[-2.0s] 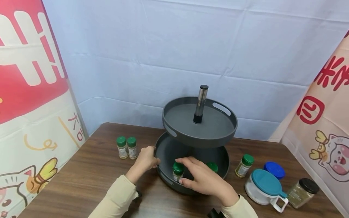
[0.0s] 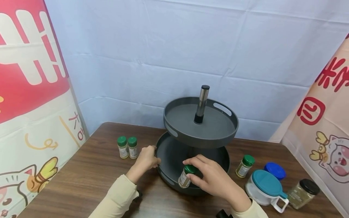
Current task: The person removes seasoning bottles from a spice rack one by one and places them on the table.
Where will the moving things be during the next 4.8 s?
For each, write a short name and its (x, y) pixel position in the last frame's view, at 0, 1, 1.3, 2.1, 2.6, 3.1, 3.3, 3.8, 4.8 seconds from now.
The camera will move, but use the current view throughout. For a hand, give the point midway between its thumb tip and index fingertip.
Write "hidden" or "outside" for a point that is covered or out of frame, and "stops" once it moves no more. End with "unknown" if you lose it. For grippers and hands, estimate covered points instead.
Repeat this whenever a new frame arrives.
green-capped seasoning bottle: (187, 176) (178, 200) (176, 200) (176, 200) (177, 197) stops
right hand: (189, 169) (178, 194) (176, 195) (176, 193) (190, 191) (193, 185) (197, 178) (205, 169) (208, 171)

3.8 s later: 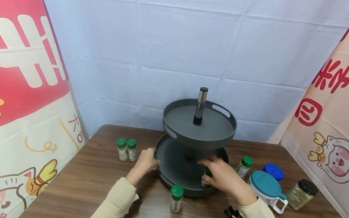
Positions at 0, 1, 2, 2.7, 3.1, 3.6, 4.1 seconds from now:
green-capped seasoning bottle: (207, 177) (207, 177) (207, 174) (197, 190) (200, 195) (205, 203) hidden
right hand: (204, 170) (207, 172) (205, 169) (198, 189) (201, 196) (205, 202) unknown

